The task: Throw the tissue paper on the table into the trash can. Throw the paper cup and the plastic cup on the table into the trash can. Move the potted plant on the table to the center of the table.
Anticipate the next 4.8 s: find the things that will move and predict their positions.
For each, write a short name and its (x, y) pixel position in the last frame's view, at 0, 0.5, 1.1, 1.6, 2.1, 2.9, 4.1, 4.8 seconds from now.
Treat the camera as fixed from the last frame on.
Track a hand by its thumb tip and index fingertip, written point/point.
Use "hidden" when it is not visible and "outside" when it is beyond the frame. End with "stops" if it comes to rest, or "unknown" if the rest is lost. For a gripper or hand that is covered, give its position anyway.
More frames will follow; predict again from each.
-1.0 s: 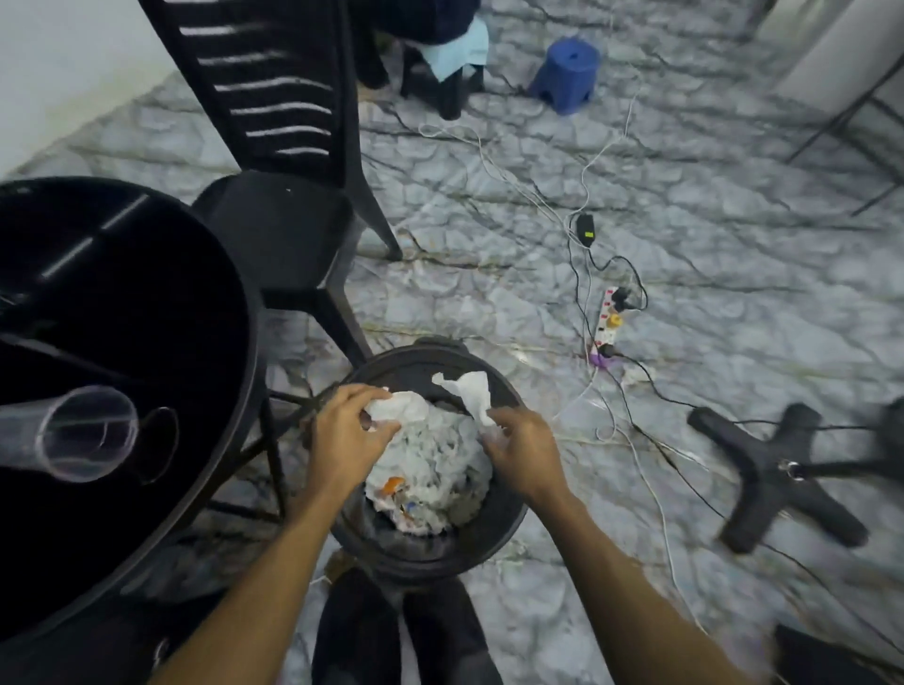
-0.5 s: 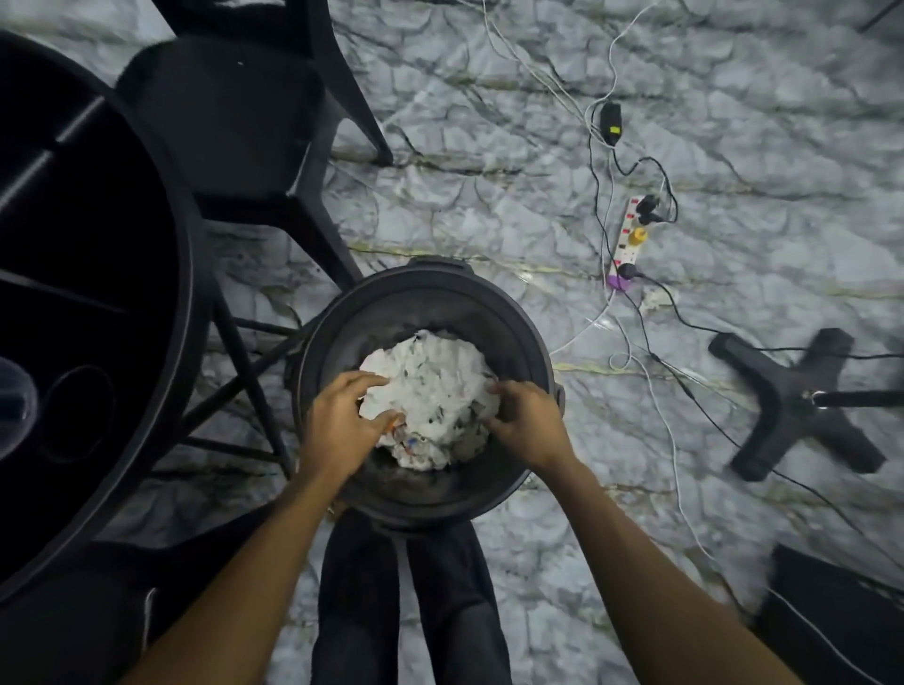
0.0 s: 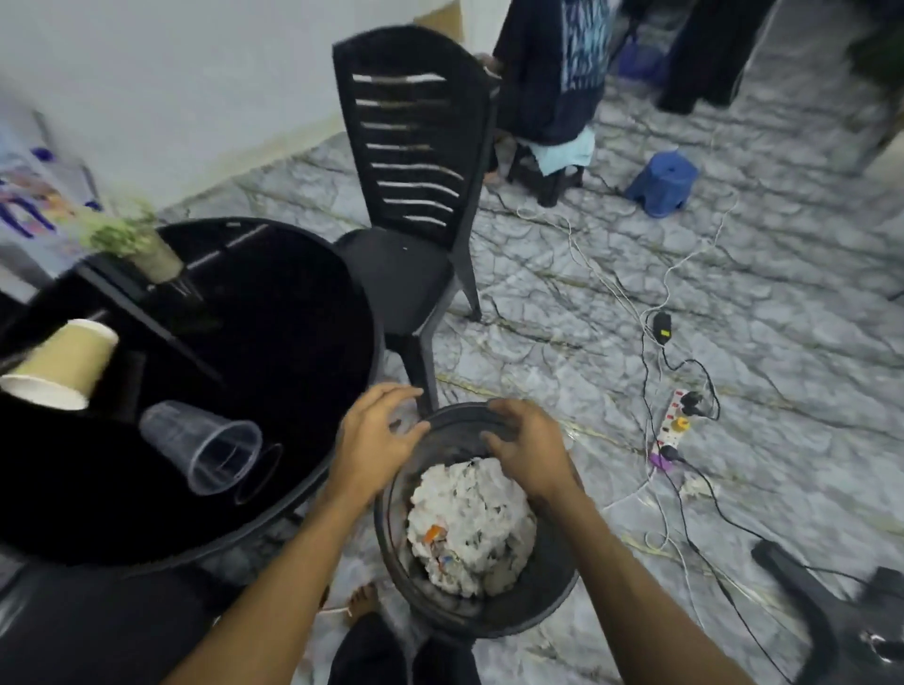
tan paper cup: (62, 364) (62, 364) (48, 351) (71, 354) (166, 319) (468, 436) (415, 511) hidden
clear plastic cup: (201, 445) (201, 445) (192, 492) (184, 470) (286, 405) (543, 488) (475, 535) hidden
left hand: (426, 426)/(420, 396) (74, 417)/(40, 387) (41, 366)/outside (69, 373)/(43, 342) (174, 346)/(154, 308) (472, 460)/(461, 426) (389, 409)/(376, 375) (96, 451)/(80, 427)
right hand: (483, 434)/(489, 409) (200, 411)/(214, 373) (79, 482)/(125, 408) (88, 447)/(128, 398) (218, 378)/(258, 336) (519, 455)/(549, 436) (468, 415)/(486, 392) (144, 357)/(165, 321)

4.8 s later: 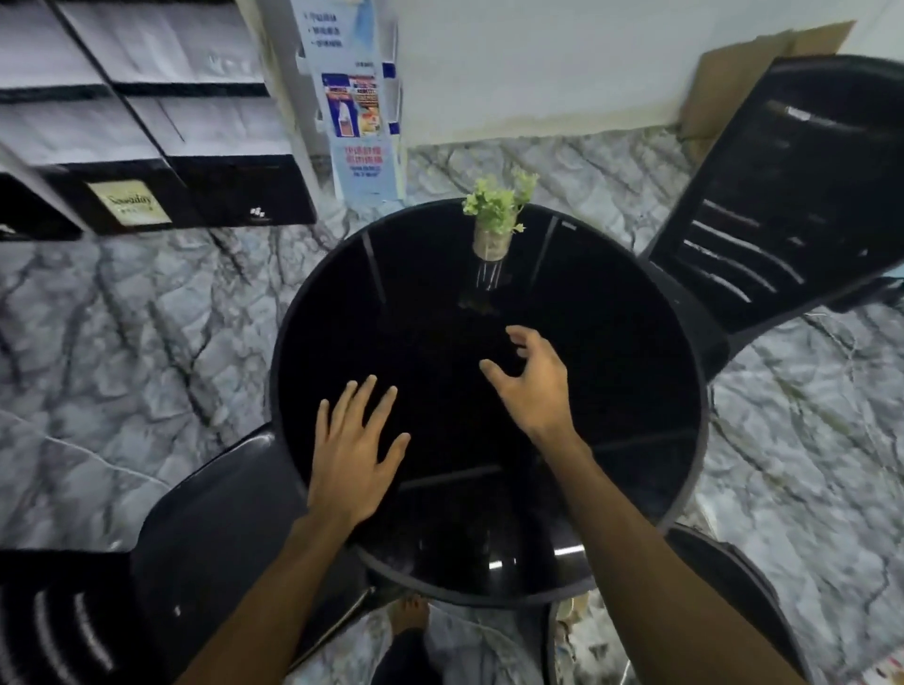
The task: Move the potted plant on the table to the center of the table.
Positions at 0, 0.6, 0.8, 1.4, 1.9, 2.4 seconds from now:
small potted plant: (494, 222) (494, 222) (494, 220) (491, 241) (494, 353) (489, 356)
left hand: (404, 431)/(390, 389) (410, 383)/(402, 352) (410, 385)/(402, 354) (410, 384)/(402, 353) (409, 388)/(401, 355) (410, 392)/(403, 358)
right hand: (482, 360)/(509, 327) (475, 268)/(519, 242) (475, 248)/(518, 224) (469, 265)/(506, 243) (469, 383)/(505, 353) (464, 379)/(503, 351)

